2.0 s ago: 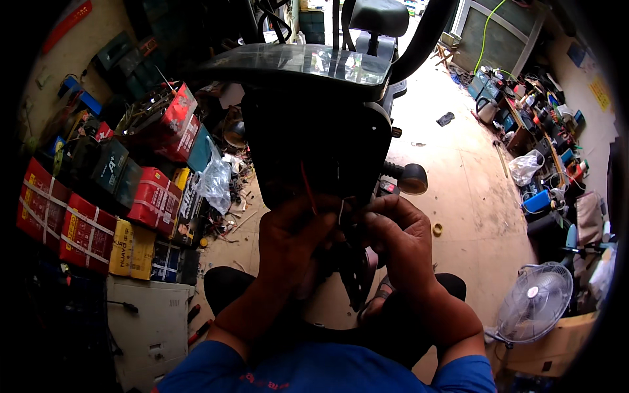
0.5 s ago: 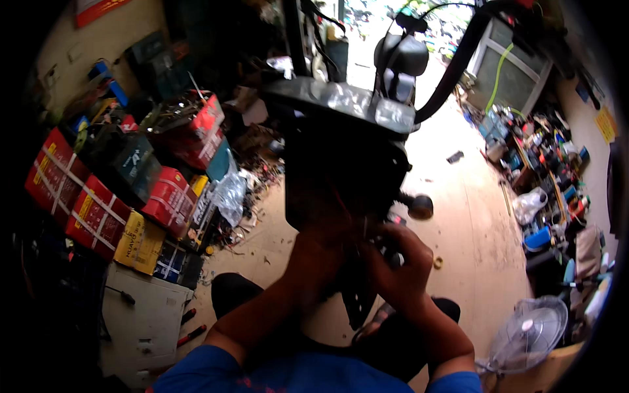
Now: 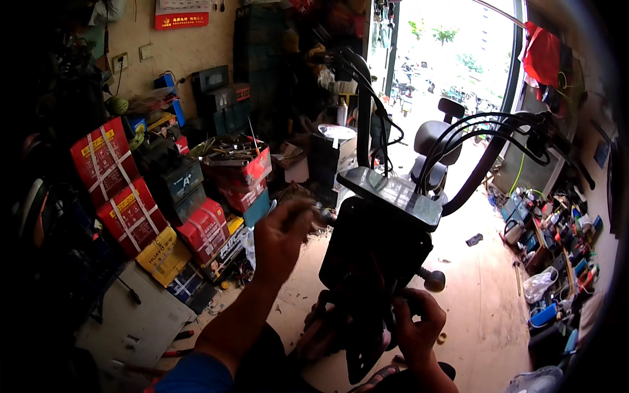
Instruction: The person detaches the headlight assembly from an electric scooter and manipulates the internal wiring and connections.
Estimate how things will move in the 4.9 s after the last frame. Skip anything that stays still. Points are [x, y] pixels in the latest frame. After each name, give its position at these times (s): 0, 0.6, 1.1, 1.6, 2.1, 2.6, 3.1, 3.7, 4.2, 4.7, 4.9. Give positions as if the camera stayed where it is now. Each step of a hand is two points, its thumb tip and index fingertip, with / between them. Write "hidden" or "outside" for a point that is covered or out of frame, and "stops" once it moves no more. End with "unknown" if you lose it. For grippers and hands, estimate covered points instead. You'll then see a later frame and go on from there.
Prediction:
black scooter handlebar and front assembly with display: [379, 231] [379, 231] [375, 230] [368, 231] [364, 232] [365, 231] [377, 228] [377, 228] [372, 230] [370, 230] [367, 230]
left hand: [307, 215]/[312, 204] [326, 179]/[329, 167] [341, 202]/[344, 202] [333, 202]/[338, 195] [321, 205]/[336, 193] [332, 206]/[343, 194] [329, 144]/[331, 123] [295, 70]/[280, 51] [301, 30]/[306, 39] [298, 15]/[305, 33] [299, 21]/[304, 33]
right hand: [398, 301]/[404, 294] [413, 296]/[418, 292] [410, 295]/[415, 292] [408, 294]/[413, 289] [405, 295]/[411, 290] [405, 295]/[411, 292] [563, 255]/[576, 230] [551, 145]/[555, 130] [544, 144]/[543, 136] [548, 147]/[544, 138] [549, 147]/[544, 137]

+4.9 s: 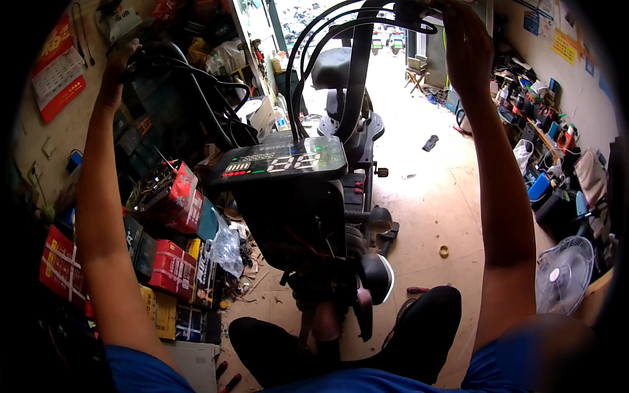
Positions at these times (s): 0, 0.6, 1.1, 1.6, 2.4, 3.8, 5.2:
black scooter handlebar and front assembly with display: [289, 196] [303, 198] [297, 201] [296, 201] [293, 199] [292, 202] [303, 194]
left hand: [133, 42]/[145, 48] [164, 26]/[165, 36] [174, 21]/[176, 33] [179, 24]/[177, 49] [175, 22]/[167, 51] [174, 25]/[170, 48] [258, 192]/[259, 184]

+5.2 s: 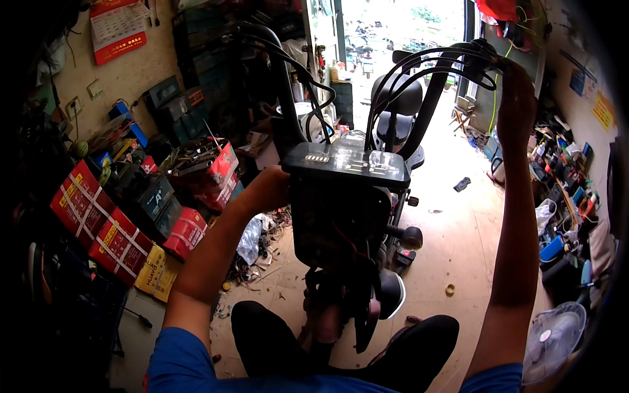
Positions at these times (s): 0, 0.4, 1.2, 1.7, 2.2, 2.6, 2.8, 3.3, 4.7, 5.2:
black scooter handlebar and front assembly with display: [340, 201] [338, 200] [346, 200] [342, 203] [336, 205] [336, 205] [336, 204] [329, 203] [324, 200] [324, 200]
left hand: [303, 188]/[306, 181] [298, 187]/[301, 180] [239, 55]/[213, 34] [184, 57]/[218, 43] [172, 58]/[214, 40] [184, 58]/[211, 39] [242, 52]/[223, 31] [240, 33]/[237, 27] [221, 35]/[222, 24] [223, 37]/[223, 31]

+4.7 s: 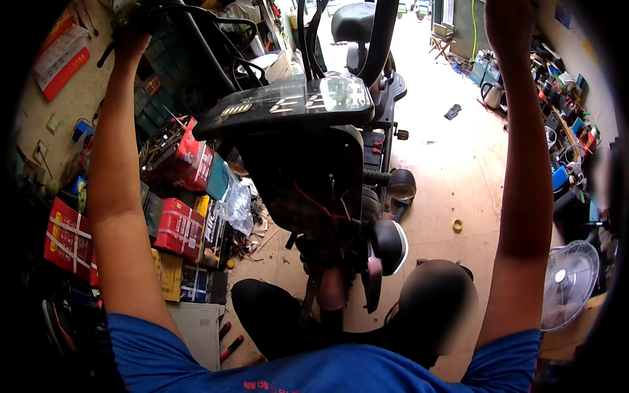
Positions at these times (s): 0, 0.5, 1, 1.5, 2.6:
left hand: [150, 16]/[149, 5] [154, 17]/[153, 11] [150, 18]/[148, 12] [152, 45]/[136, 34] [314, 219]/[322, 209]
right hand: outside outside outside outside [367, 236]/[365, 220]

